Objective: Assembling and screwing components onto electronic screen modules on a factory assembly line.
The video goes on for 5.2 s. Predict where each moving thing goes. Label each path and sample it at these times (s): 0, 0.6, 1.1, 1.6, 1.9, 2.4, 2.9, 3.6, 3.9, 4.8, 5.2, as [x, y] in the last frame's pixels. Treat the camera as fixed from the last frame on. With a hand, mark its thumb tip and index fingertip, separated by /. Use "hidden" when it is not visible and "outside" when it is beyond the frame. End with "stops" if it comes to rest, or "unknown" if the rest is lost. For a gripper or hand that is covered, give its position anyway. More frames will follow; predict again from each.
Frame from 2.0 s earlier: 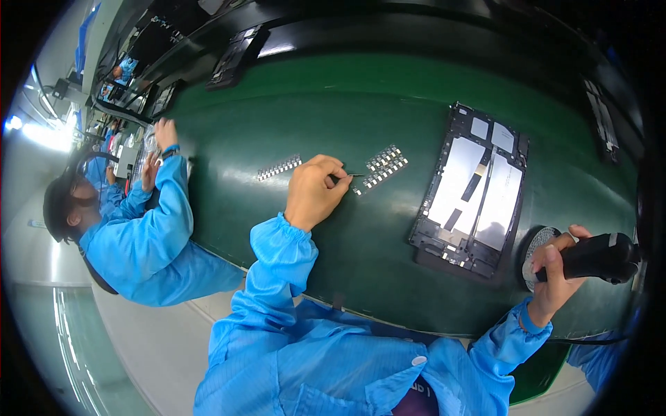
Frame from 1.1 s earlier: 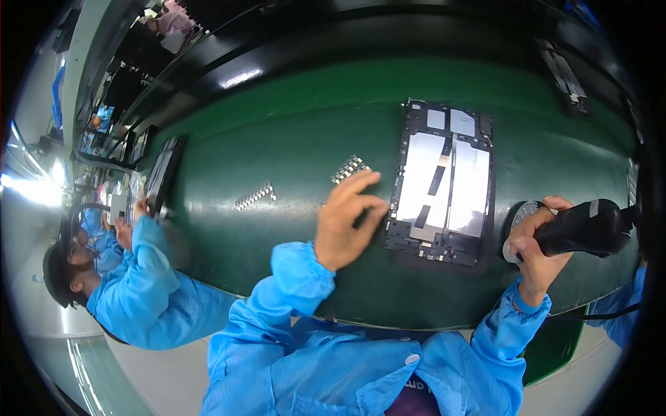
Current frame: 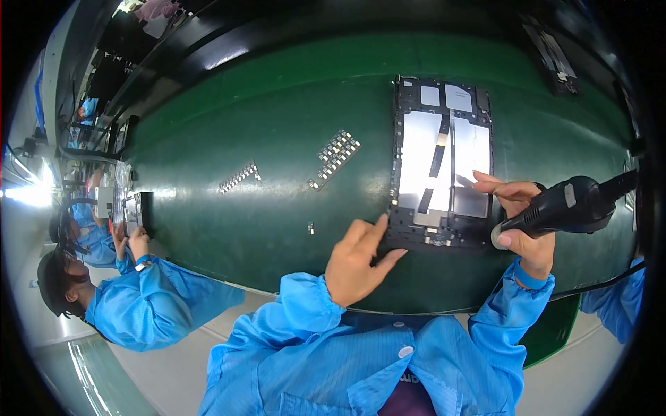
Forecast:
black electric screwdriver: [562, 208] [607, 240] [619, 216] [611, 196] [609, 193] [607, 209] [606, 195] [524, 90] [492, 78] [483, 98] [504, 116]
tablet screen module: [442, 162] [445, 177] [454, 170] [456, 174] [455, 173] [455, 173] [455, 173] [454, 174] [448, 174] [453, 172] [453, 172]
left hand: [398, 251]/[387, 215] [364, 233]/[370, 201] [438, 196]/[441, 193] [438, 211]/[440, 206] [402, 175]/[401, 165] [384, 149]/[391, 143] [382, 143]/[391, 146] [417, 152]/[417, 147] [418, 152]/[409, 144] [345, 113]/[337, 107] [313, 223]/[307, 211]
right hand: [500, 242]/[503, 188] [565, 246]/[604, 169] [586, 194]/[605, 178] [568, 172]/[589, 160] [565, 170]/[586, 160] [577, 182]/[597, 166] [571, 170]/[595, 148] [424, 114]/[453, 69] [402, 105]/[425, 69] [394, 118]/[420, 87] [509, 143]/[486, 39]

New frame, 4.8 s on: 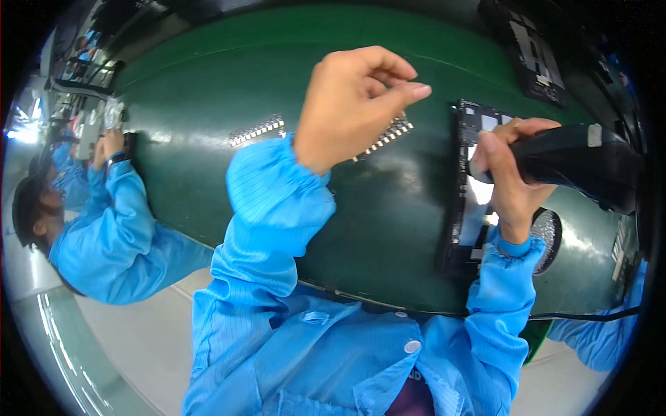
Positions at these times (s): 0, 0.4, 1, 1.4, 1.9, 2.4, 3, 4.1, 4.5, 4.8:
black electric screwdriver: [567, 159] [586, 191] [606, 252] [604, 240] [612, 253] [566, 111] [562, 112] [613, 232] [583, 247] [546, 210]
tablet screen module: [487, 187] [487, 187] [487, 187] [487, 187] [487, 187] [487, 187] [487, 187] [488, 174] [539, 125] [539, 64]
double-row strip of metal brackets: [387, 133] [387, 133] [387, 133] [387, 133] [387, 133] [343, 92] [341, 91] [328, 112] stops
tiny metal bracket: hidden [337, 199] [352, 198] [348, 192] [415, 166] hidden hidden hidden hidden hidden
left hand: [420, 102]/[409, 91] [334, 205]/[330, 189] [346, 199]/[347, 193] [344, 196]/[344, 191] [402, 167]/[406, 159] [359, 108]/[360, 102] [342, 105]/[356, 96] [447, 256]/[472, 238] [489, 172]/[506, 153] [513, 104]/[511, 85]
right hand: [480, 133]/[515, 116] [594, 227]/[587, 112] [585, 219]/[602, 211] [573, 207]/[586, 206] [591, 216]/[607, 212] [495, 100]/[520, 83] [487, 100]/[511, 86] [596, 189]/[609, 188] [545, 206]/[572, 205] [497, 191]/[518, 182]

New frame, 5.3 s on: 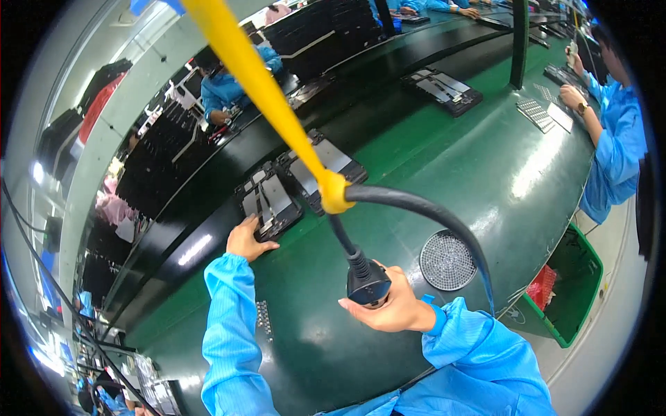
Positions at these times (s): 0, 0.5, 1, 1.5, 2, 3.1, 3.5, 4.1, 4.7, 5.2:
black electric screwdriver: [367, 283] [394, 256] [484, 195] [475, 181] [473, 176] [467, 204] [469, 213] [335, 245] [327, 249] [342, 262]
tablet screen module: [267, 203] [266, 217] [350, 303] [369, 298] [387, 290] [377, 294] [382, 293] stops
left hand: [273, 247]/[258, 216] [256, 251]/[248, 233] [364, 374]/[349, 351] [360, 350]/[325, 317] [350, 293]/[320, 263] [337, 302]/[337, 299] [342, 295]/[339, 293] [347, 291]/[344, 293] stops
right hand: [340, 303]/[355, 294] [361, 278]/[369, 263] [424, 221]/[438, 198] [428, 207]/[439, 195] [429, 204]/[440, 192] [432, 212]/[442, 191] [435, 217]/[443, 195] [307, 276]/[311, 254] [305, 278]/[306, 259] [314, 281]/[318, 258]

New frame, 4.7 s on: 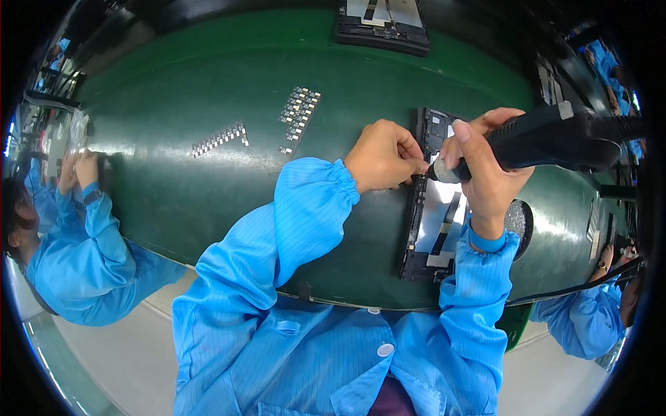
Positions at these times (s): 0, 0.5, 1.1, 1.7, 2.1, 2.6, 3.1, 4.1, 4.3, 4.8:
black electric screwdriver: [536, 139] [534, 166] [586, 228] [584, 216] [584, 217] [599, 231] [555, 135] [545, 139] [545, 146] [580, 193]
tablet screen module: [447, 198] [449, 196] [449, 199] [451, 198] [451, 200] [453, 202] [454, 200] [455, 200] [452, 200] [475, 201]
left hand: [421, 166]/[417, 163] [422, 167]/[414, 164] [411, 166]/[401, 162] [403, 159]/[399, 155] [403, 157]/[399, 154] [408, 166]/[405, 163] [422, 169]/[415, 169] [422, 170]/[416, 168] [422, 170]/[416, 168] [434, 186]/[433, 175]
right hand: [457, 124]/[483, 110] [465, 138]/[501, 127] [565, 198]/[576, 200] [552, 186]/[564, 190] [553, 186]/[563, 190] [576, 197]/[591, 195] [478, 118]/[503, 104] [553, 171]/[499, 95] [566, 184]/[495, 100] [611, 258]/[600, 138]

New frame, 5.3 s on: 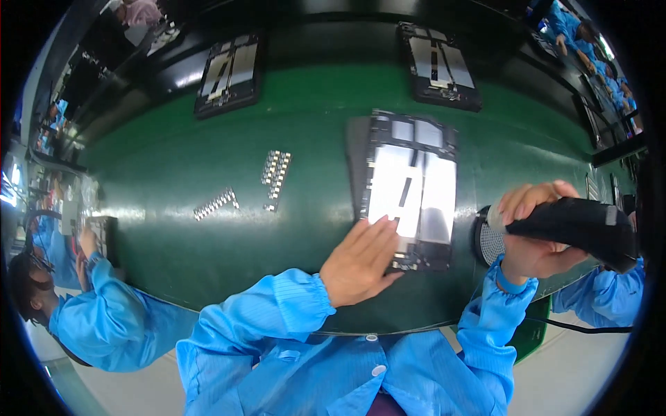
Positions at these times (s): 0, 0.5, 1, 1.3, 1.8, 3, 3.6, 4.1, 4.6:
black electric screwdriver: [570, 226] [526, 218] [513, 205] [506, 204] [522, 200] [551, 189] [553, 186] [551, 185] [582, 194]
tablet screen module: [410, 192] [363, 52] [396, 52] stops
tablet screen module: [440, 68] [440, 68] [445, 66] [434, 55] [442, 123] [457, 210] stops
double-row strip of metal brackets: [276, 175] [276, 175] [276, 175] [276, 175] [276, 175] [331, 161] [365, 192] [361, 191] [375, 185]
left hand: [394, 274]/[397, 238] [331, 111]/[327, 92] [421, 110]/[420, 72] [394, 83]/[419, 57] [401, 183]/[423, 140] [358, 194]/[337, 160] [366, 193]/[364, 182] [364, 187]/[364, 180] [390, 205]/[393, 196]
right hand: [586, 269]/[559, 171] [534, 240]/[498, 186] [519, 222]/[486, 196] [512, 223]/[485, 195] [489, 207]/[503, 188] [519, 185]/[530, 171] [522, 183]/[532, 170] [518, 182]/[529, 168] [545, 186]/[559, 163]

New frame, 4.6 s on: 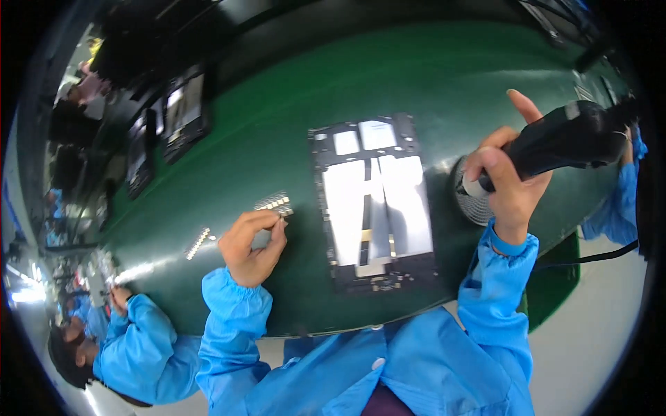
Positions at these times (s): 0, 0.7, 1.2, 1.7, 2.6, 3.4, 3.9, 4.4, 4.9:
black electric screwdriver: [557, 141] [553, 129] [553, 140] [546, 150] [349, 85] [349, 113] [569, 141] [566, 137] [561, 131]
tablet screen module: [375, 203] [375, 203] [375, 203] [386, 202] [380, 204] [382, 206] [389, 205] [385, 202] [384, 202]
left hand: [284, 226]/[279, 219] [376, 242]/[377, 240] [301, 206]/[301, 199] [333, 191]/[329, 188] [352, 218]/[343, 195] [356, 218]/[346, 196] [349, 219]/[341, 197] [339, 221]/[333, 198] [336, 220]/[330, 199]
right hand: [480, 148]/[503, 99] [491, 130]/[510, 119] [492, 134]/[515, 117] [499, 140]/[518, 118] [280, 155]/[293, 110] [282, 163]/[293, 136] [502, 122]/[523, 99] [503, 124]/[524, 117] [494, 120]/[512, 116]

